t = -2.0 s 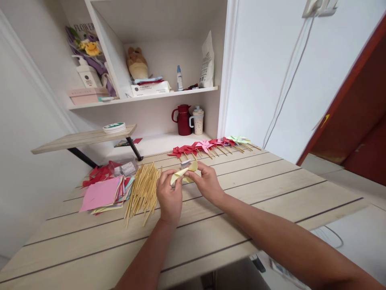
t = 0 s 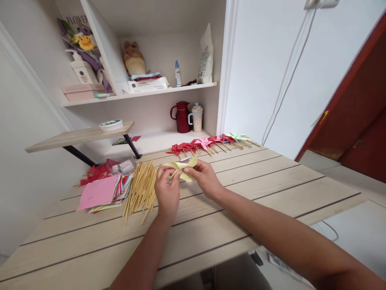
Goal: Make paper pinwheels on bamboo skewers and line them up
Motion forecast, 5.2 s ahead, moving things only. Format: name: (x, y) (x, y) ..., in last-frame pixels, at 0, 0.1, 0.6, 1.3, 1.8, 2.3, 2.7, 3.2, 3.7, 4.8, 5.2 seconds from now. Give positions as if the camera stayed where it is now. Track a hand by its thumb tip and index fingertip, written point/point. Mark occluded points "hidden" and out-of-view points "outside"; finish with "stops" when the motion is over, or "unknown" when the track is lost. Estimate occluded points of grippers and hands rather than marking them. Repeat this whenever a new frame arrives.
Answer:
yellow paper pinwheel: (183, 168) (183, 168) (184, 168) (183, 167) (182, 167) (183, 168) (183, 168) (187, 168) (187, 176) stops
left hand: (178, 170)/(179, 175) (178, 170)/(179, 174) (179, 171)/(180, 174) (180, 170)/(181, 172) (180, 170)/(181, 171) (182, 170)/(181, 172) (179, 171)/(179, 173) (178, 173)/(181, 173) (176, 179)/(185, 173) (179, 179)/(187, 175) (179, 179)/(186, 176)
right hand: (183, 170)/(184, 170) (183, 169)/(184, 170) (183, 170)/(184, 169) (185, 168)/(185, 169) (185, 168)/(186, 169) (185, 168)/(187, 170) (185, 169)/(186, 169) (185, 170)/(184, 165) (190, 171)/(186, 173) stops

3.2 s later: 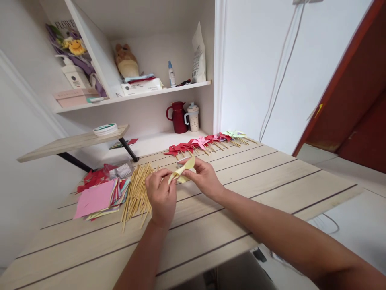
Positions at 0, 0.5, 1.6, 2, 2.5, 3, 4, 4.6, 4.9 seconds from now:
yellow paper pinwheel: (183, 170) (183, 179) (183, 180) (183, 180) (182, 172) (178, 167) (178, 167) (186, 175) (184, 177)
right hand: (181, 172)/(180, 167) (186, 173)/(181, 175) (188, 172)/(183, 178) (187, 172)/(183, 177) (182, 170)/(182, 169) stops

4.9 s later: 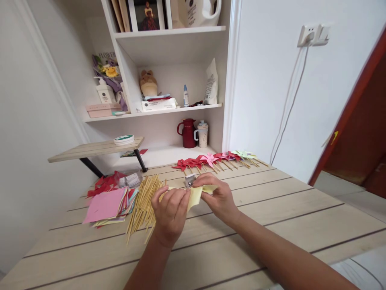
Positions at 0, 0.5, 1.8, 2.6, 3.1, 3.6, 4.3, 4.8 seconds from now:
yellow paper pinwheel: (196, 193) (197, 196) (197, 194) (199, 184) (200, 183) (199, 186) (203, 202) (201, 186)
left hand: (185, 197)/(193, 192) (187, 199)/(195, 193) (186, 193)/(193, 193) (191, 189)/(189, 184) (190, 189)/(190, 187) (190, 191)/(192, 190) (189, 197)/(196, 196) (198, 196)/(194, 186)
right hand: (195, 190)/(195, 187) (197, 189)/(195, 191) (198, 188)/(194, 191) (196, 182)/(198, 181) (195, 185)/(196, 185) (197, 185)/(195, 188) (205, 193)/(198, 195) (206, 182)/(202, 183)

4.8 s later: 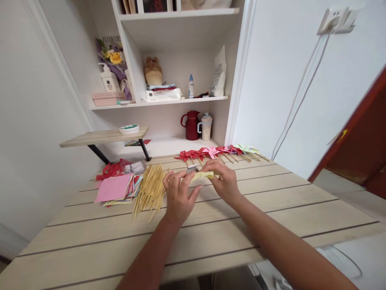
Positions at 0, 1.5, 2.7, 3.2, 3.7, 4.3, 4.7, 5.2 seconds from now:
yellow paper pinwheel: (202, 176) (209, 164) (215, 159) (215, 159) (216, 158) (213, 160) stops
bamboo skewer: hidden hidden hidden hidden hidden hidden (141, 182) (177, 182)
left hand: (198, 184)/(195, 175) (156, 177)/(157, 180) (147, 175)/(146, 177) unknown
right hand: (207, 172)/(203, 173) (208, 166)/(209, 165) (212, 161)/(212, 158) (213, 160)/(213, 159) (213, 160)/(213, 158) (211, 162)/(212, 159) stops

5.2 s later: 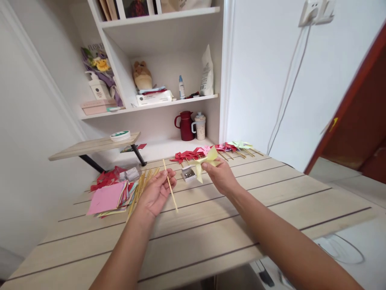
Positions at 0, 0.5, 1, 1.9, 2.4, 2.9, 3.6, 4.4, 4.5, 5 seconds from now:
yellow paper pinwheel: (204, 162) (214, 153) (211, 157) (198, 185) (190, 196) (191, 194) (192, 189) stops
bamboo skewer: (170, 185) (177, 178) (181, 192) (168, 172) (176, 179) (178, 181) (185, 181) (190, 182) stops
left hand: (168, 172)/(170, 171) (169, 168)/(172, 166) (182, 177)/(183, 176) (170, 174)/(171, 173) (174, 179)/(177, 179) (175, 180)/(180, 182) (182, 189)/(187, 182) (184, 190)/(191, 192) (184, 190)/(191, 192) (183, 191)/(191, 188)
right hand: (201, 164)/(201, 160) (210, 156)/(210, 151) (208, 160)/(206, 157) (201, 179)/(197, 181) (191, 186)/(188, 191) (193, 184)/(190, 188) (196, 181)/(192, 184) stops

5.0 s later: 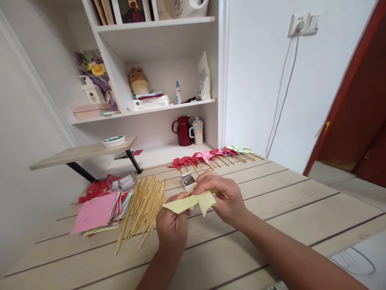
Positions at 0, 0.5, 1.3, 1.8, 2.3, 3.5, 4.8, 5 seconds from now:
yellow paper pinwheel: (195, 202) (195, 205) (195, 205) (197, 205) (199, 208) (197, 203) (203, 193) (203, 191)
left hand: (184, 203)/(193, 199) (184, 203)/(192, 197) (182, 204)/(191, 194) (180, 205)/(191, 195) (183, 206)/(192, 202) (184, 202)/(193, 202) (176, 195)/(184, 199) (179, 195)/(183, 200)
right hand: (199, 191)/(196, 196) (199, 193)/(195, 197) (198, 196)/(196, 198) (198, 196)/(196, 199) (197, 201)/(200, 202) (198, 197)/(198, 195) (203, 187)/(205, 187) (204, 185)/(206, 186)

